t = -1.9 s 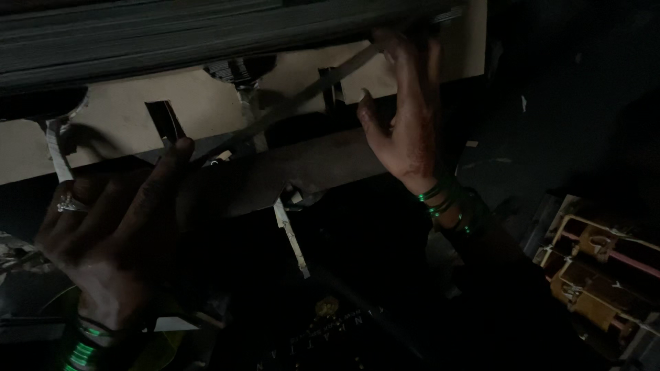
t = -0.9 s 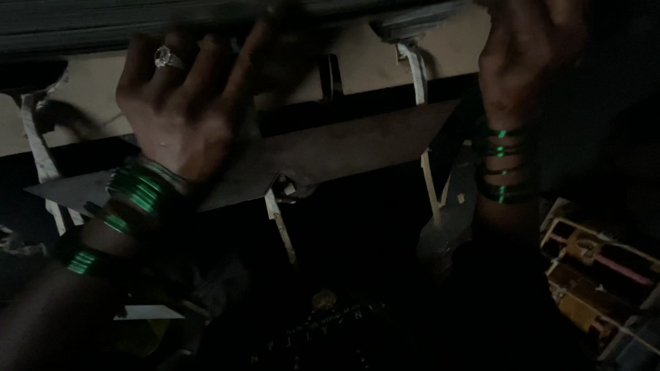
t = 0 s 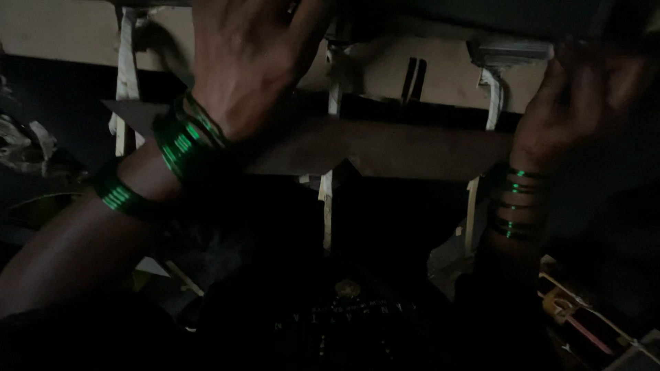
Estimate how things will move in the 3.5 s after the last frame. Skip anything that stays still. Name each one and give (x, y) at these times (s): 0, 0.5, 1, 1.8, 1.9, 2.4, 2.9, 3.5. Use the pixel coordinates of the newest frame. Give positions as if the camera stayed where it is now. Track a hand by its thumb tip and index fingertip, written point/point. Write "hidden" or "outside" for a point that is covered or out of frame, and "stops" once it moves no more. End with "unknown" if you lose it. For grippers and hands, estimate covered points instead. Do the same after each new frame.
dark thin metal lamination strip: (356, 21) (350, 23) (388, 14) (374, 20) (375, 22) (198, 21) (192, 19) (189, 6)
knife with wrapped handle: hidden hidden hidden (460, 111) (483, 113) (444, 111) (440, 118) (441, 90)
left hand: (280, 22)/outside (291, 18)/outside outside/(311, 5) outside outside (327, 1)/(324, 0) (323, 5)/outside outside/(320, 2)
right hand: (561, 34)/(567, 34) (537, 53)/(556, 46) (554, 61)/(601, 14) (463, 117)/(472, 87) (471, 110)/(492, 92) (444, 124)/(435, 98) (448, 119)/(461, 91) (450, 107)/(429, 70)

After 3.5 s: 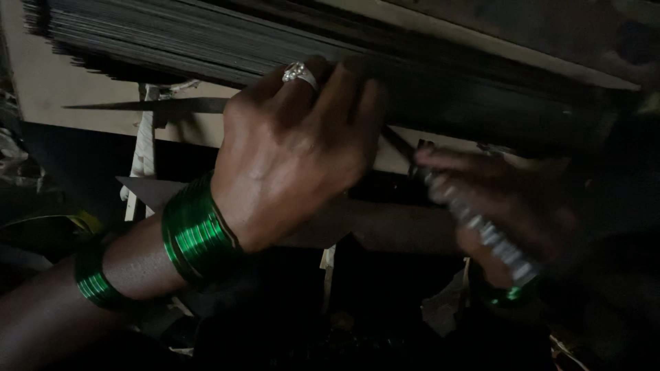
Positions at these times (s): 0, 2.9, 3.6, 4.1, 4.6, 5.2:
brown notched metal lamination strip: (353, 218) (353, 218) (370, 221) (290, 169) (270, 91) (325, 99)
left hand: (348, 100)/(344, 107) (251, 146)/(267, 112) (335, 235)/(353, 203) (110, 139)/(101, 120) (42, 64)/(18, 35) (111, 88)/(92, 48)
right hand: (465, 222)/(447, 182) (451, 180)/(464, 157) (387, 232)/(419, 206) (407, 200)/(415, 181) (394, 145)/(397, 117) (410, 126)/(440, 128)

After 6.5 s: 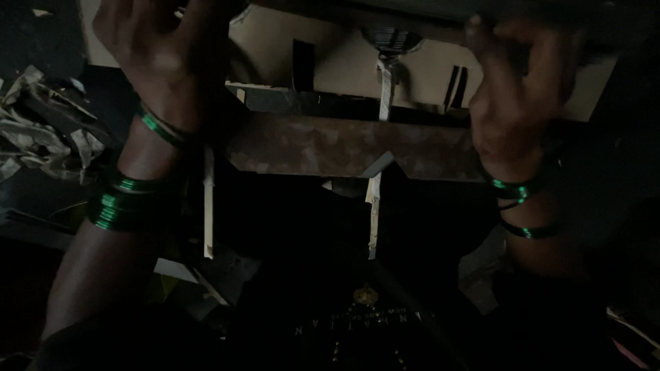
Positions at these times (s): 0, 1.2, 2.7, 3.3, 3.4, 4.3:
brown notched metal lamination strip: (366, 15) (379, 24) hidden hidden hidden hidden
rust-mottled notched metal lamination strip: (376, 141) (376, 141) (443, 86) (441, 53) (441, 48) (434, 51)
left hand: (212, 1)/outside (242, 46)/(265, 22) (359, 98)/(388, 70) (378, 60)/(411, 28) (383, 65)/(418, 31) (381, 56)/(422, 23)
right hand: (496, 41)/(477, 27) (520, 43)/(500, 27) (604, 100)/(595, 101) unknown

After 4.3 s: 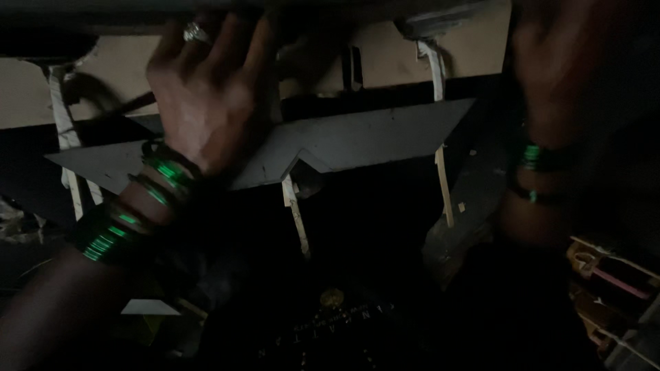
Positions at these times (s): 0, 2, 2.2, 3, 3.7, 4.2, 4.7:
rust-mottled notched metal lamination strip: (299, 36) (316, 9) hidden hidden hidden hidden hidden
gray notched metal lamination strip: (299, 139) (299, 139) (299, 139) (307, 134) (201, 44) (202, 29) (218, 25)

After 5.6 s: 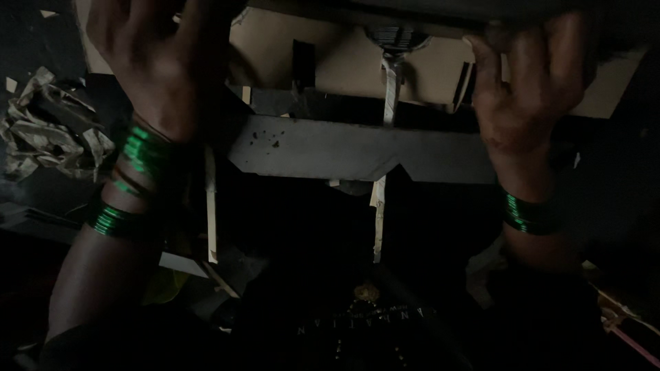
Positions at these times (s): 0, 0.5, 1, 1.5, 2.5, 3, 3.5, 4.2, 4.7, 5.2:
gray notched metal strip with dark spots: (394, 147) (394, 147) (394, 147) (394, 147) (384, 148) (439, 51) (441, 34) (419, 27) (442, 24) hidden
right hand: (477, 49)/(496, 33) (532, 43)/(507, 42) (524, 53)/(515, 54) (460, 124)/(481, 79) (517, 158)/(493, 141) (639, 82)/(631, 78) (640, 82)/outside (631, 72)/(625, 54) (603, 63)/(587, 54) (596, 70)/(582, 49)

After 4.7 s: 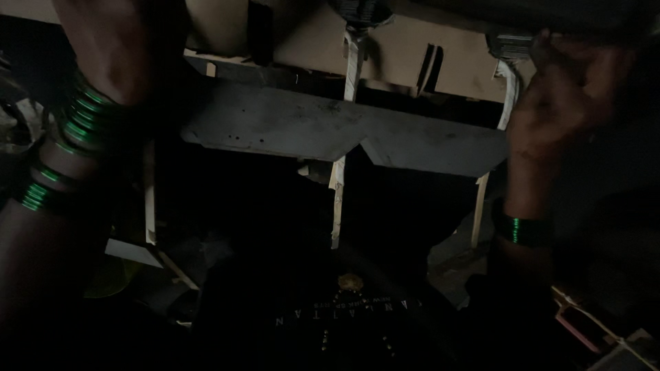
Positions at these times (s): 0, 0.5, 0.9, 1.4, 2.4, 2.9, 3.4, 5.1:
smudged gray notched metal strip: (358, 126) (358, 126) (356, 119) (362, 117) outside outside outside (397, 7)
right hand: (550, 54)/(536, 44) (543, 60)/(531, 38) (385, 144)/(406, 91) (380, 142)/(408, 99) (413, 63)/(415, 29) (405, 37)/(405, 9) (433, 22)/(447, 18) (490, 20)/(477, 4)

